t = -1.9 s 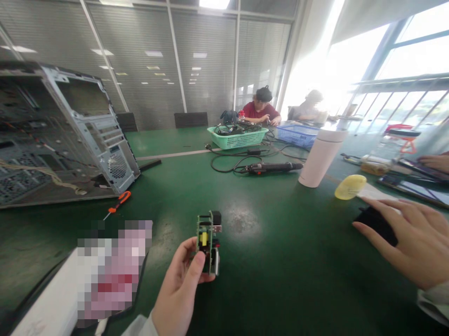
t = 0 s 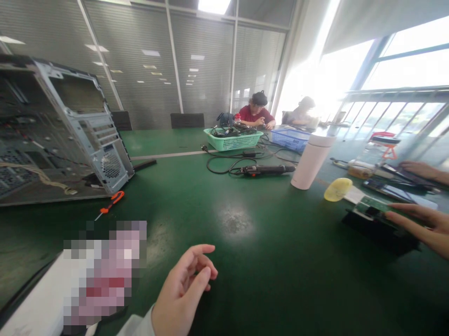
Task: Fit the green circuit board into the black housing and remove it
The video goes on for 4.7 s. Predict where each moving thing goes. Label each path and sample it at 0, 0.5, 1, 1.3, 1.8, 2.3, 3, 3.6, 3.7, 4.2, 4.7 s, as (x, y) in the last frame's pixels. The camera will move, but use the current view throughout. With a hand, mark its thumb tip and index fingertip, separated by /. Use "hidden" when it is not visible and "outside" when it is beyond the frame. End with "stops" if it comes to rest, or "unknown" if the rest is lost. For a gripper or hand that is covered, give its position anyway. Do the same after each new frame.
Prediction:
green circuit board with display: (375, 205) (379, 217) (375, 219) (288, 232) (214, 248) (228, 235) (227, 250) (224, 254) (223, 251) (217, 263) (197, 251)
black plastic housing: (381, 231) (381, 231) (375, 227) (292, 235) (215, 259) (233, 239) (242, 247) (248, 248) (249, 249) (251, 277) (247, 228)
left hand: (207, 263)/(214, 252) (209, 266)/(216, 258) (210, 267)/(217, 259) (210, 269)/(212, 248) (205, 256)/(199, 239) (189, 244)/(204, 238) (212, 267)/(208, 254) (204, 261)/(205, 259) (202, 260)/(204, 259) (198, 260)/(203, 259) (192, 246)/(208, 253)
right hand: (384, 213)/(386, 210) (376, 217)/(375, 216) (368, 228)/(370, 218) (294, 243)/(285, 219) (216, 268)/(216, 248) (233, 224)/(226, 252) (237, 262)/(232, 227) (230, 255)/(228, 231) (230, 253)/(228, 233) (233, 259)/(225, 234) (249, 212)/(250, 211)

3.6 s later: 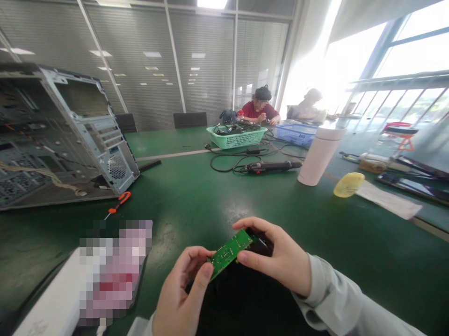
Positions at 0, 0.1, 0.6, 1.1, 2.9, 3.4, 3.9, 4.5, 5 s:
green circuit board with display: (229, 253) (229, 250) (222, 261) (202, 249) (203, 245) (217, 258) (223, 266) (241, 247) (278, 221)
black plastic housing: (251, 248) (252, 249) (253, 279) (251, 227) (404, 229) stops
left hand: (209, 260)/(211, 258) (207, 259)/(210, 258) (203, 258)/(208, 258) (196, 245)/(214, 251) (189, 242)/(201, 244) (221, 268)/(214, 253) (218, 267)/(216, 247) (196, 244)/(213, 245) (199, 251)/(208, 242)
right hand: (235, 254)/(233, 230) (235, 252)/(233, 231) (239, 257)/(230, 232) (254, 210)/(255, 209) (367, 229)/(379, 206) (254, 280)/(239, 243) (218, 280)/(217, 259) (238, 221)/(226, 249) (278, 230)/(278, 212)

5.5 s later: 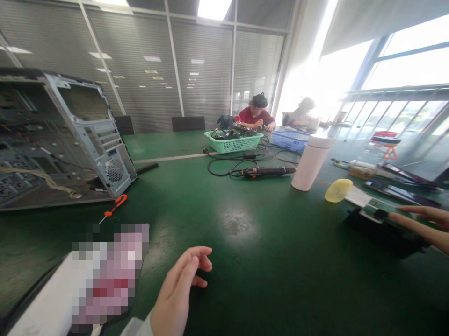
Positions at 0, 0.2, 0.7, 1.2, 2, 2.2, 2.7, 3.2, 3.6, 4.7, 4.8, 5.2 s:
green circuit board with display: (377, 208) (375, 210) (383, 221) (375, 219) (228, 243) (228, 242) (229, 239) (229, 252) (232, 258) (218, 278) (214, 272) (199, 253)
black plastic housing: (384, 232) (384, 232) (387, 235) (369, 225) (228, 251) (233, 251) (230, 251) (231, 255) (238, 259) (253, 295) (252, 288) (251, 218)
left hand: (198, 252)/(209, 254) (195, 252)/(208, 255) (196, 252)/(209, 258) (204, 256)/(212, 258) (199, 269)/(203, 241) (201, 274)/(208, 244) (203, 268)/(195, 234) (212, 263)/(208, 243) (217, 267)/(216, 259) (208, 273)/(216, 275) unknown
right hand: (390, 211)/(395, 211) (379, 210)/(381, 213) (384, 221)/(383, 217) (373, 218)/(372, 212) (230, 260)/(233, 246) (236, 236)/(245, 253) (230, 255)/(232, 243) (236, 263)/(233, 242) (244, 268)/(236, 237) (242, 278)/(228, 239) (243, 269)/(230, 232) (255, 212)/(252, 214)

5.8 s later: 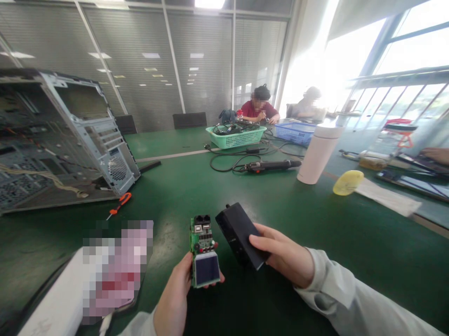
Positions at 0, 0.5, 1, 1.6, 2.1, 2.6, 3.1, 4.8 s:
green circuit board with display: (204, 251) (206, 244) (210, 240) (217, 267) (228, 261) (245, 235) (232, 238) hidden
black plastic housing: (243, 236) (349, 209) (390, 223) (390, 223) (390, 223) (390, 223) (390, 223) hidden
left hand: (198, 249)/(218, 256) (200, 253)/(208, 248) (211, 253)/(211, 240) (221, 272)/(223, 256) (200, 254)/(209, 242) (201, 254)/(213, 250) (204, 256)/(216, 252) (205, 259)/(215, 253)
right hand: (248, 235)/(235, 233) (349, 218)/(351, 202) unknown

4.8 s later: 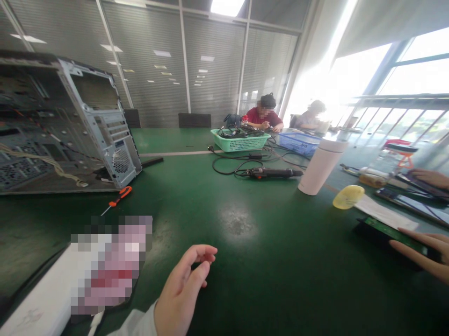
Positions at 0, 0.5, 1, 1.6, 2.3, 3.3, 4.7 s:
green circuit board with display: hidden (302, 226) (234, 239) (234, 249) (235, 261) hidden (202, 250)
black plastic housing: hidden (305, 232) (232, 249) (244, 241) (249, 258) (260, 288) (363, 223)
left hand: (204, 259)/(214, 255) (210, 263)/(217, 252) (210, 267)/(216, 259) (207, 261)/(209, 246) (220, 271)/(216, 260) unknown

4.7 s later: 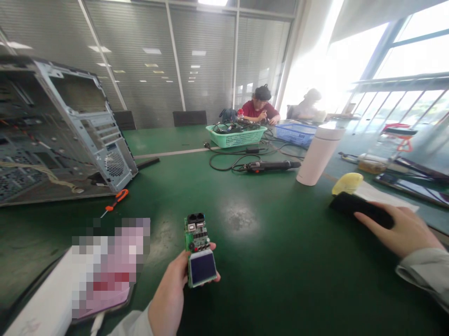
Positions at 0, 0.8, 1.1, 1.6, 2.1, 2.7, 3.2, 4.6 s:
green circuit board with display: (200, 249) (212, 243) (213, 267) (269, 256) (382, 196) (369, 202) hidden (236, 228)
black plastic housing: (362, 210) (370, 213) (370, 213) (370, 213) (370, 213) (370, 213) hidden (236, 236)
left hand: (194, 243)/(213, 248) (215, 258)/(213, 246) (221, 274)/(216, 255) (222, 289)/(217, 246) (212, 272)/(224, 264) (210, 274)/(224, 266) (211, 272)/(225, 264) (202, 261)/(198, 227)
right hand: (352, 213)/(360, 206) (272, 247)/(267, 216) (220, 291)/(208, 252) (274, 263)/(267, 245) (379, 199)/(389, 196) (361, 204)/(367, 201) unknown

